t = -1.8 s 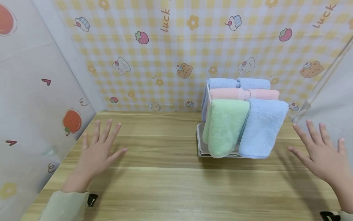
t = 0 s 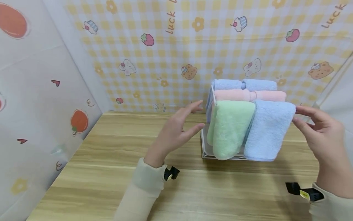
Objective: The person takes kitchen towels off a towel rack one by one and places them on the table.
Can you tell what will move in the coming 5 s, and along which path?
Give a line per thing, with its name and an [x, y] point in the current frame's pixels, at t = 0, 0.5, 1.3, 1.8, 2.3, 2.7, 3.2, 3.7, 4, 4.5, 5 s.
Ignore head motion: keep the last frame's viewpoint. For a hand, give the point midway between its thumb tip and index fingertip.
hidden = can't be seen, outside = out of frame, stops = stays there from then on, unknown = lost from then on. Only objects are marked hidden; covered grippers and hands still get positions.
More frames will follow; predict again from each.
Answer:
green towel: [232, 128] [232, 128] [232, 128] [232, 127] [231, 127] [234, 123] [234, 113] [226, 100] [220, 95] [199, 83] [168, 89]
left hand: [202, 114] [215, 113] [231, 106] [233, 107] [234, 107] [230, 102] [226, 93] [212, 80] [202, 78] [176, 68] [152, 68]

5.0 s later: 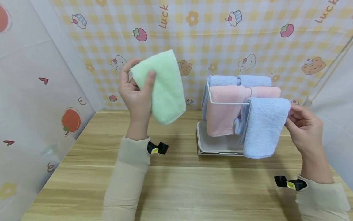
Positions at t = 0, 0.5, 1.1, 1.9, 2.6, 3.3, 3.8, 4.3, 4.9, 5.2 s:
green towel: [162, 86] [148, 109] [134, 119] [134, 123] [134, 121] [132, 129] [135, 126] [135, 125] [132, 126] [132, 126]
left hand: [145, 65] [140, 84] [126, 98] [127, 105] [126, 109] [128, 116] [131, 114] [128, 113] [125, 122] [126, 125]

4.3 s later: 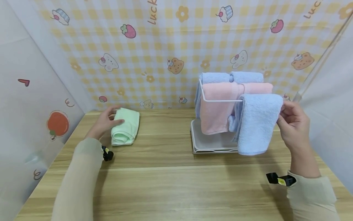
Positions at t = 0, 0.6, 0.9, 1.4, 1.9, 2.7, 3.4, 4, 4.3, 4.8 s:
left hand: [119, 113] [116, 124] [117, 126] [120, 121] [143, 114] [212, 119] [243, 113] [259, 103] stops
right hand: [275, 106] [274, 106] [274, 107] [274, 107] [274, 111] [274, 115] stops

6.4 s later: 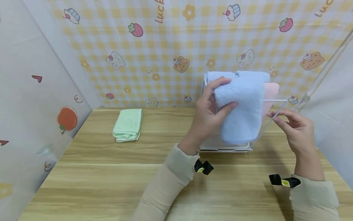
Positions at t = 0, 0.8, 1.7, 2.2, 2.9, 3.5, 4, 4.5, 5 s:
light blue towel: [242, 107] [218, 93] [196, 80] [169, 76] [148, 100] [150, 117] [153, 122] stops
left hand: [232, 94] [201, 83] [177, 76] [151, 71] [141, 88] [149, 102] [154, 106] [152, 109] [151, 115]

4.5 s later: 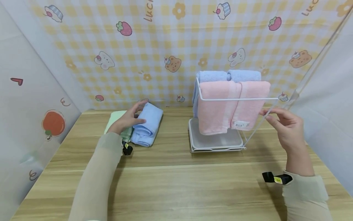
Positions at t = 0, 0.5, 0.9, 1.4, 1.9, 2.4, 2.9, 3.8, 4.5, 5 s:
light blue towel: [147, 125] [146, 126] [142, 129] [141, 130] [142, 135] [145, 127] [144, 126] [139, 120] stops
left hand: [144, 110] [143, 116] [138, 114] [137, 115] [141, 131] [143, 122] [140, 122] [177, 89] [208, 83] [211, 88]

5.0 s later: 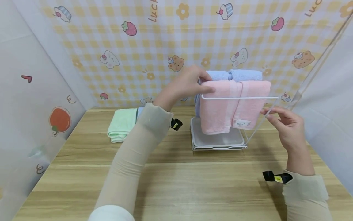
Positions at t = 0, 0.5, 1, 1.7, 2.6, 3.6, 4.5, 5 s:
pink towel: [218, 107] [218, 106] [218, 104] [222, 98] [221, 92] [204, 73] [189, 71] [176, 75]
left hand: [213, 87] [213, 87] [214, 83] [215, 75] [210, 74] [177, 67] [160, 67] [143, 64]

